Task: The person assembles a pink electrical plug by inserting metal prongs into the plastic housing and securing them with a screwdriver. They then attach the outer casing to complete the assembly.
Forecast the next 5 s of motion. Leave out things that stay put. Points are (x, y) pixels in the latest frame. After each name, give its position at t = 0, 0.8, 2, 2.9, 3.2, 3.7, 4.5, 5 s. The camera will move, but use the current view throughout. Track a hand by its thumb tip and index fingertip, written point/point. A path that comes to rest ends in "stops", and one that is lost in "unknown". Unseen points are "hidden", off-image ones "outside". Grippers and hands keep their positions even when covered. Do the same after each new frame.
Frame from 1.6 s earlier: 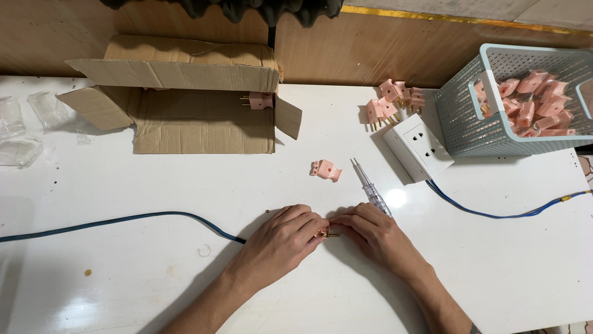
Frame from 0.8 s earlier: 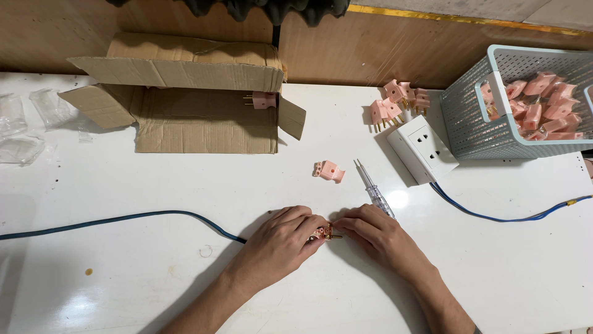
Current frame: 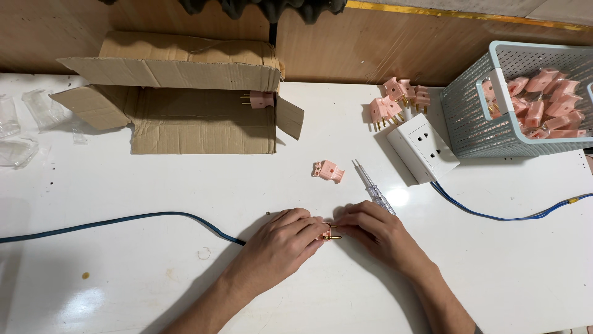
pink plug body with brass prongs: (325, 234) (318, 223) (318, 223) (318, 223) (318, 223) (318, 223) (314, 223) (312, 223)
pink plug cover: (331, 172) (331, 172) (353, 231) (361, 231) (353, 226) (355, 234) stops
small pink clamp piece: (316, 169) (316, 169) (316, 169) (316, 169) (316, 169) (316, 169) (322, 223) (320, 222)
left hand: (321, 236)/(321, 234) (323, 253)/(315, 200) (275, 200)/(281, 186) (290, 253)/(282, 230) (306, 252)/(295, 231) (300, 256)/(289, 232) (285, 255)/(283, 232) (287, 255)/(285, 234)
right hand: (343, 229)/(336, 221) (357, 218)/(347, 202) (377, 256)/(361, 225) (361, 244)/(365, 223) (361, 238)/(362, 221) (330, 182)/(338, 157) (323, 234)/(321, 219) (320, 230)/(314, 220)

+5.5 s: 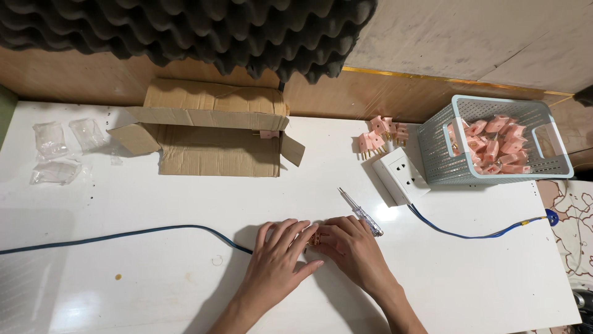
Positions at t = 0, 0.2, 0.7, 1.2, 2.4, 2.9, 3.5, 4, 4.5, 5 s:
clear-handled screwdriver: (361, 212) (361, 212) (375, 216) (359, 245) (347, 244) (346, 245) (343, 244) (343, 242) (335, 233) (331, 222)
left hand: (322, 260)/(316, 225) (321, 259)/(314, 225) (321, 244)/(321, 228) (315, 235)/(316, 233) (316, 234)/(315, 233) (315, 234)/(314, 233) (315, 234)/(315, 231) (320, 240)/(316, 231) stops
right hand: (317, 244)/(315, 230) (339, 240)/(339, 221) (384, 235)/(387, 226) (380, 253)/(377, 243) (368, 247)/(355, 245) (368, 247)/(354, 248) (364, 244)/(345, 244) (363, 240)/(348, 240) (343, 234)/(335, 225) (334, 229)/(330, 216)

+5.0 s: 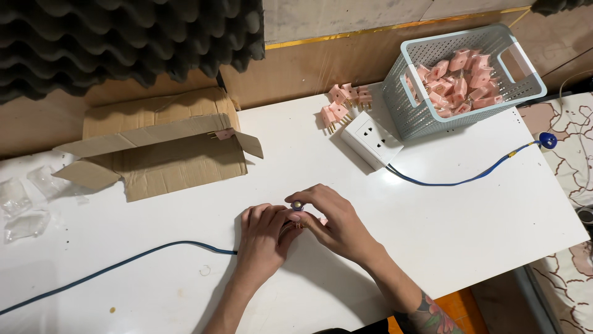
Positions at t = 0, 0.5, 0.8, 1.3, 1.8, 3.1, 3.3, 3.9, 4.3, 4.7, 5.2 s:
clear-handled screwdriver: (296, 208) (332, 220) (324, 232) (330, 225) (329, 214) (304, 217) (304, 218) (293, 221) (291, 222) (294, 222) (298, 221)
right hand: (294, 215)/(289, 203) (308, 221)/(309, 220) (310, 229)/(302, 234) (318, 232)/(315, 218) (335, 217)/(326, 205) (330, 218)/(301, 219) (312, 220)/(300, 214) (303, 219)/(280, 218) (289, 227)/(285, 219) (289, 231)/(287, 218) (306, 219)/(287, 215)

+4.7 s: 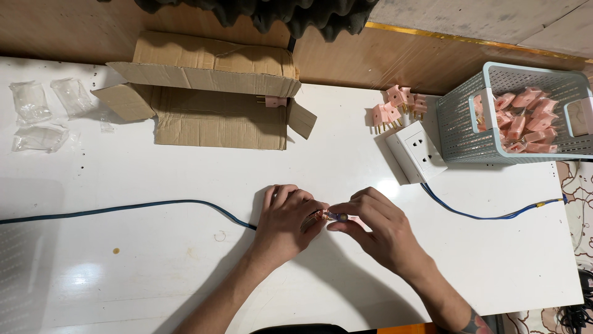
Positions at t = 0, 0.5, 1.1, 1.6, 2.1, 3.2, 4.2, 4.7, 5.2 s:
pink plug cover: (350, 226) (350, 226) (350, 226) (350, 226) hidden (349, 224) (315, 214) (317, 213) (316, 218)
clear-handled screwdriver: (336, 216) (343, 216) (392, 186) (372, 207) stops
left hand: (324, 215)/(324, 208) (327, 216)/(324, 208) (331, 236)/(320, 194) (286, 250)/(278, 226) (317, 232)/(314, 209) (300, 213)/(301, 213) (301, 213)/(301, 213) (306, 216)/(313, 210) (308, 222)/(309, 213)
right hand: (331, 224)/(334, 211) (353, 217)/(336, 207) (401, 213)/(403, 203) (384, 229)/(382, 215) (333, 232)/(344, 205) (360, 237)/(363, 216) (322, 226)/(320, 218) (321, 224)/(320, 210) (323, 229)/(326, 212)

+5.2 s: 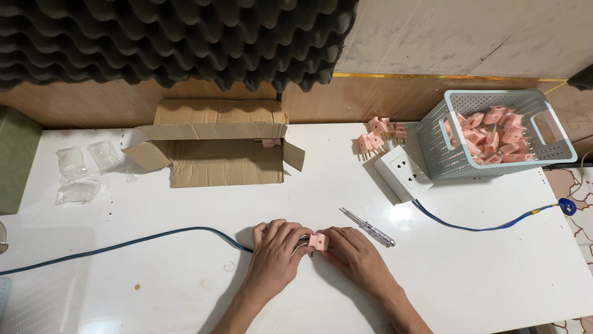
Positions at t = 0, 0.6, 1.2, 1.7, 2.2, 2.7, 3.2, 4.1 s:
pink plug body with brass prongs: (317, 243) (333, 255) (332, 273) (300, 290) (271, 268) (270, 266) (275, 260) (289, 263)
pink plug cover: (318, 241) (333, 251) (331, 270) (299, 288) (271, 268) (270, 266) (275, 260) (288, 263)
tiny metal nut: (277, 228) (277, 228) (277, 228) (277, 228) (277, 228) (277, 227) (283, 259) (290, 266)
dark blue cable: (159, 235) (161, 241) (162, 245) (160, 243) (158, 245) stops
left hand: (308, 244)/(309, 235) (321, 259)/(322, 250) (318, 291)/(307, 257) (292, 299)/(291, 288) (265, 280)/(267, 278) (264, 279)/(262, 275) (273, 271)/(271, 266) (284, 273)/(287, 267)
right hand: (324, 249)/(323, 233) (334, 263)/(337, 236) (334, 277)/(329, 269) (321, 282)/(313, 261) (320, 248)/(315, 240) (278, 229)/(279, 227) (285, 262)/(282, 258) (301, 254)/(294, 243)

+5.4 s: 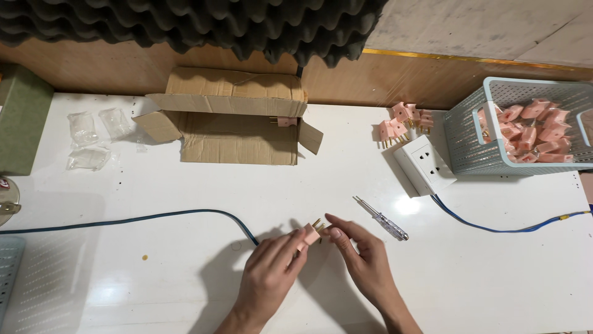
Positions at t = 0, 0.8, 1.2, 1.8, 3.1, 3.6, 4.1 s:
pink plug body with brass prongs: (309, 235) (300, 233) (312, 237) (315, 237) (305, 223) (306, 185) (298, 176)
pink plug cover: (309, 235) (300, 233) (312, 237) (315, 237) (305, 223) (306, 185) (298, 176)
clear-handled screwdriver: (382, 219) (382, 219) (382, 219) (382, 219) (345, 250) (342, 205) (328, 194)
small dark screw: hidden hidden (315, 245) (315, 240) (308, 228) hidden hidden
dark blue cable: (170, 213) (172, 215) (173, 218) (171, 217) (174, 218) (170, 224) (190, 221)
left hand: (304, 243)/(300, 231) (301, 241)/(302, 236) (312, 250)/(316, 242) (313, 248)/(316, 237) (304, 236)/(305, 225) (304, 197)/(303, 186) (298, 186)/(294, 176)
right hand: (333, 231)/(326, 217) (336, 242)/(333, 243) (322, 246)/(316, 248) (339, 235)/(345, 224) (356, 262)/(357, 250) (354, 219)/(357, 210) (343, 204)/(341, 199)

